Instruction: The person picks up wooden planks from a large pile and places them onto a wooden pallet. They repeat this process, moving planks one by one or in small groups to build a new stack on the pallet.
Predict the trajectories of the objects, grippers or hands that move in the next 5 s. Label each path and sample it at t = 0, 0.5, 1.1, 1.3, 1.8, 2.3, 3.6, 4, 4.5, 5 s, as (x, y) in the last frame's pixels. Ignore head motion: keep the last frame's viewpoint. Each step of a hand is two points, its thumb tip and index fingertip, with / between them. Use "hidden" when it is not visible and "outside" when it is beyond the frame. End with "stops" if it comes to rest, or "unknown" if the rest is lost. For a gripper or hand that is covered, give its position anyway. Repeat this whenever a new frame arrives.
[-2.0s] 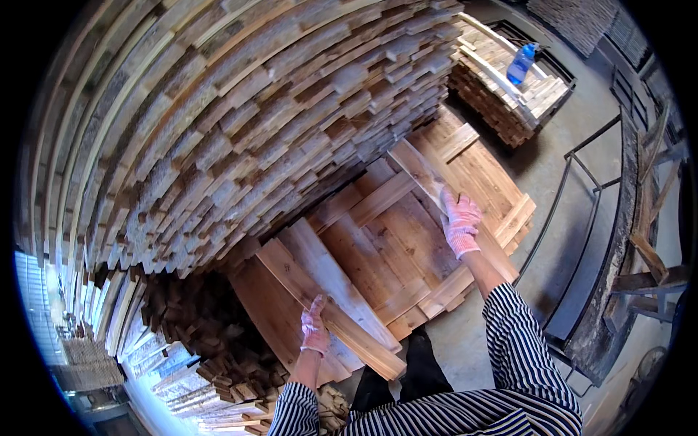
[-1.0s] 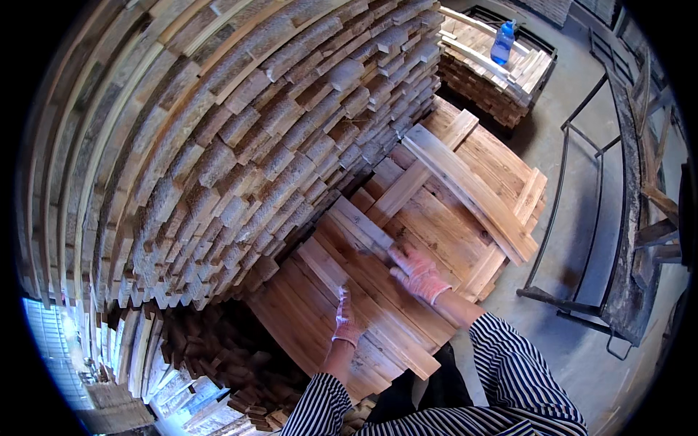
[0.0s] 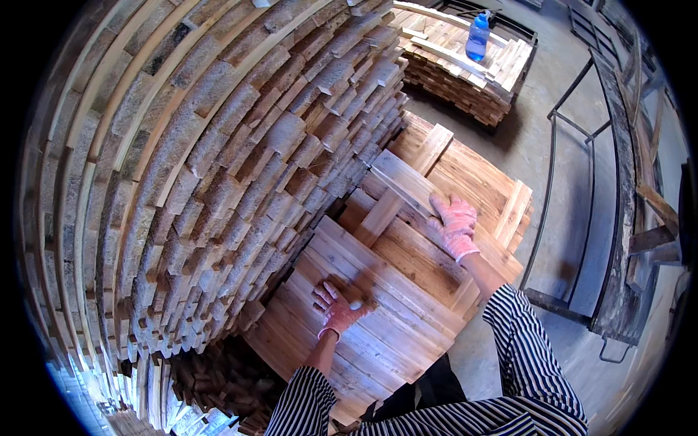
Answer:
pale wooden planks: (447, 215) (434, 215) (439, 227) (425, 213) hidden hidden hidden hidden hidden hidden
bunch of wooden planks: hidden hidden hidden hidden outside outside (305, 379) (387, 314) (378, 286) (378, 288)
pair of wooden planks: hidden hidden hidden hidden outside outside (315, 350) (446, 250) (456, 194) (458, 194)
left hand: (373, 310)/(323, 283) (374, 311)/(323, 287) (376, 302)/(331, 280) (360, 341)/(326, 330) outside outside (340, 406)/(319, 389) (385, 316)/(376, 302) (376, 273)/(377, 270) (372, 272)/(377, 271)
right hand: (432, 223)/(434, 195) (426, 218)/(432, 197) (427, 225)/(424, 206) (411, 213)/(410, 190) outside/(329, 429) outside (342, 398)/(329, 366) (440, 262)/(445, 235) (445, 207)/(445, 177) (443, 199)/(446, 180)

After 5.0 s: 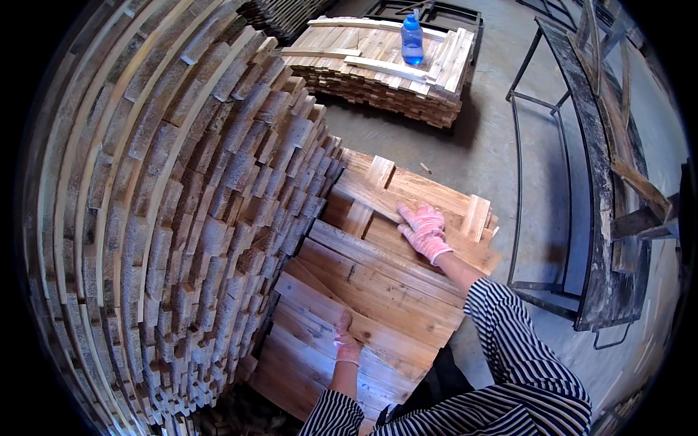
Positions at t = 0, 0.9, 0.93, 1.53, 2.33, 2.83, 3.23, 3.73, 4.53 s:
bunch of wooden planks: (354, 323) (377, 290) (375, 290) (384, 275) hidden hidden hidden hidden hidden
pair of wooden planks: (414, 221) (411, 219) (408, 225) (423, 198) hidden hidden hidden hidden hidden
light wooden plank: outside outside outside outside outside outside outside outside (321, 399)
narrow wooden plank: hidden hidden hidden hidden outside outside outside outside (309, 414)
left hand: (345, 311)/(351, 307) (356, 279)/(373, 270) (354, 279)/(371, 270) (421, 299)/(381, 266) outside outside outside outside (311, 403)/(311, 371)
right hand: (399, 231)/(398, 210) (407, 233)/(406, 214) (404, 236)/(403, 217) (413, 210)/(409, 190) (380, 262)/(374, 241) outside outside outside (350, 418)/(329, 376)

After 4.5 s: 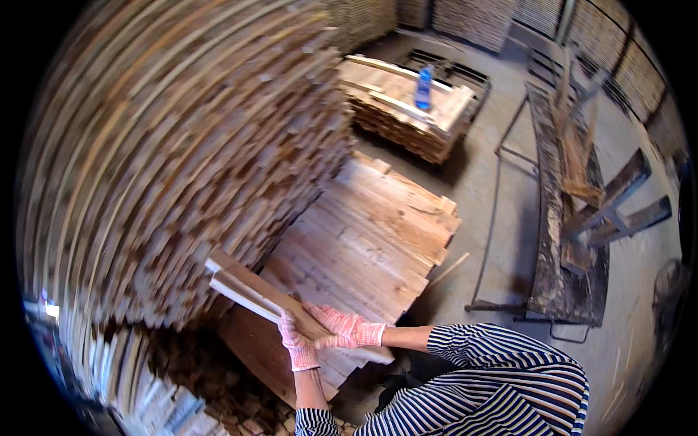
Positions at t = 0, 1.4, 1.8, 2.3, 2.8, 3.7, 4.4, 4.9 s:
light wooden plank: (300, 308) (408, 184) (408, 184) (408, 184) (408, 184) (408, 184) hidden hidden
narrow wooden plank: (286, 318) (368, 287) (430, 315) (408, 358) (369, 369) (384, 284) (324, 371) (323, 364)
left hand: (290, 312)/(294, 296) (354, 249)/(352, 257) (434, 326)/(416, 310) (393, 396)/(380, 388) (382, 422)/(372, 414) (387, 385)/(379, 380) outside outside
right hand: (318, 346)/(310, 300) (369, 252)/(367, 236) (427, 325)/(425, 321) (405, 353)/(407, 357) (357, 372)/(363, 368) (370, 305)/(382, 274) (340, 375)/(315, 366) outside

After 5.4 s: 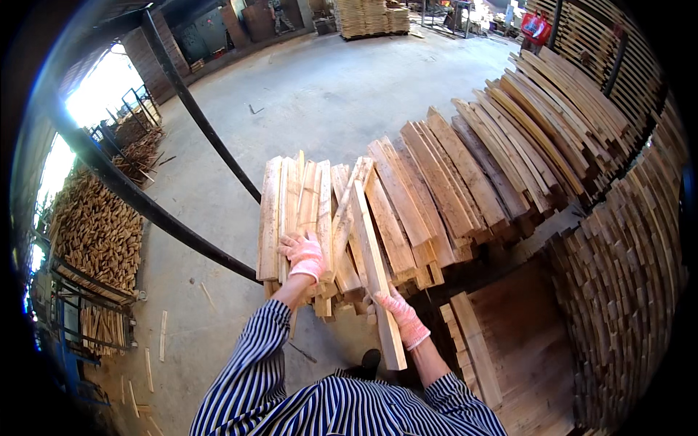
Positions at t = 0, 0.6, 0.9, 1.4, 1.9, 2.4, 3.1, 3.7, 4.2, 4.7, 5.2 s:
wooden slat: (378, 272) (378, 296) (442, 341) (563, 395) (573, 394) (560, 395) (563, 396) (565, 397) (565, 397) (565, 397) (556, 405)
wooden slat: (322, 223) (351, 283) (422, 326) (528, 324) (541, 313) (540, 312) (540, 312) (540, 312) (540, 312) (540, 312) (546, 322)
knotty wooden slat: (347, 213) (347, 213) (347, 213) (347, 213) (347, 213) (347, 213) (345, 216) (533, 347) outside stops
left hand: (312, 247)/(303, 231) (350, 304)/(352, 307) (426, 286)/(423, 286) (535, 345)/(547, 320) (537, 343)/(555, 327) (517, 343)/(528, 320) (341, 230)/(332, 229) (456, 392)/(486, 366) (458, 359)/(480, 354) (490, 356)/(507, 344) (536, 340)/(556, 332)
right hand: (379, 296)/(372, 284) (371, 319)/(373, 296) (426, 364)/(441, 333) (538, 411)/(553, 403) (551, 408)/(568, 394) (547, 411)/(564, 393) (420, 348)/(432, 325) (503, 363)/(529, 353) outside/(500, 432) (514, 428)/(531, 416) (552, 409)/(560, 399)

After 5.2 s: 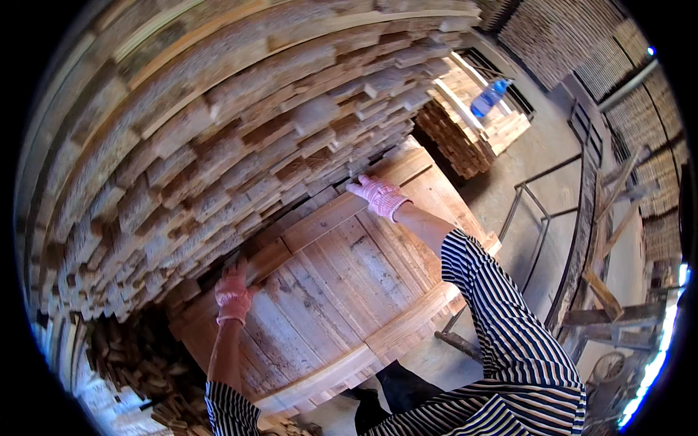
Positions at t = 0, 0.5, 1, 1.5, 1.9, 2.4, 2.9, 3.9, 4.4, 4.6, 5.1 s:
wooden slat: (229, 286) (217, 300) stops
pair of wooden planks: hidden hidden outside outside hidden hidden outside hidden (193, 389) (182, 392) (238, 373)
bunch of wooden planks: hidden hidden outside outside outside outside outside outside (208, 366) (207, 366) (320, 319)
left hand: (258, 289)/(242, 256) (293, 307)/(253, 287) outside outside outside outside outside outside (230, 396)/(215, 370) (238, 405)/(208, 383) (259, 366)/(221, 360)
right hand: (368, 196)/(351, 183) (382, 186)/(358, 167) (312, 341)/(289, 319) outside outside outside outside outside (248, 400)/(225, 357) (249, 403)/(245, 348) (324, 328)/(335, 289)

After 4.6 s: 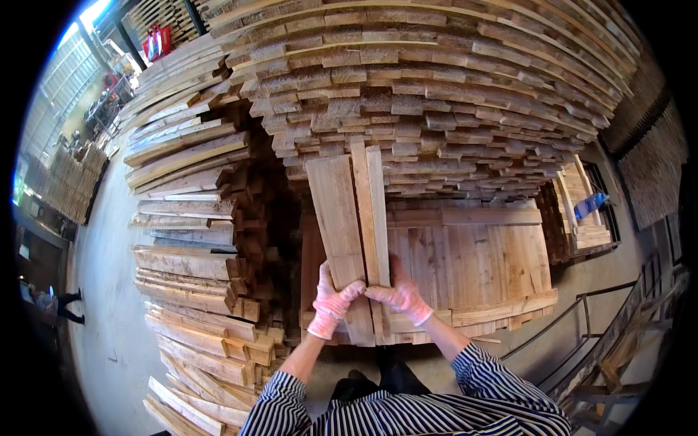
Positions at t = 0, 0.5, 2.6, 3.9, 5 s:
pair of wooden planks: (341, 240) (346, 280) (317, 276) stops
bunch of wooden planks: (374, 238) (437, 274) (436, 269) (361, 273) (361, 273)
brown wooden plank: hidden hidden hidden (191, 260) (385, 268)
wooden plank: hidden hidden hidden (180, 312) (333, 304)
left hand: (362, 284)/(337, 260) (357, 288)/(325, 268) (323, 273)/(302, 258) (213, 317)/(205, 315) (330, 280)/(342, 280)
right hand: (363, 292)/(382, 257) (427, 288)/(453, 264) (413, 279)/(431, 258) (221, 290)/(226, 267) (367, 282)/(387, 265)

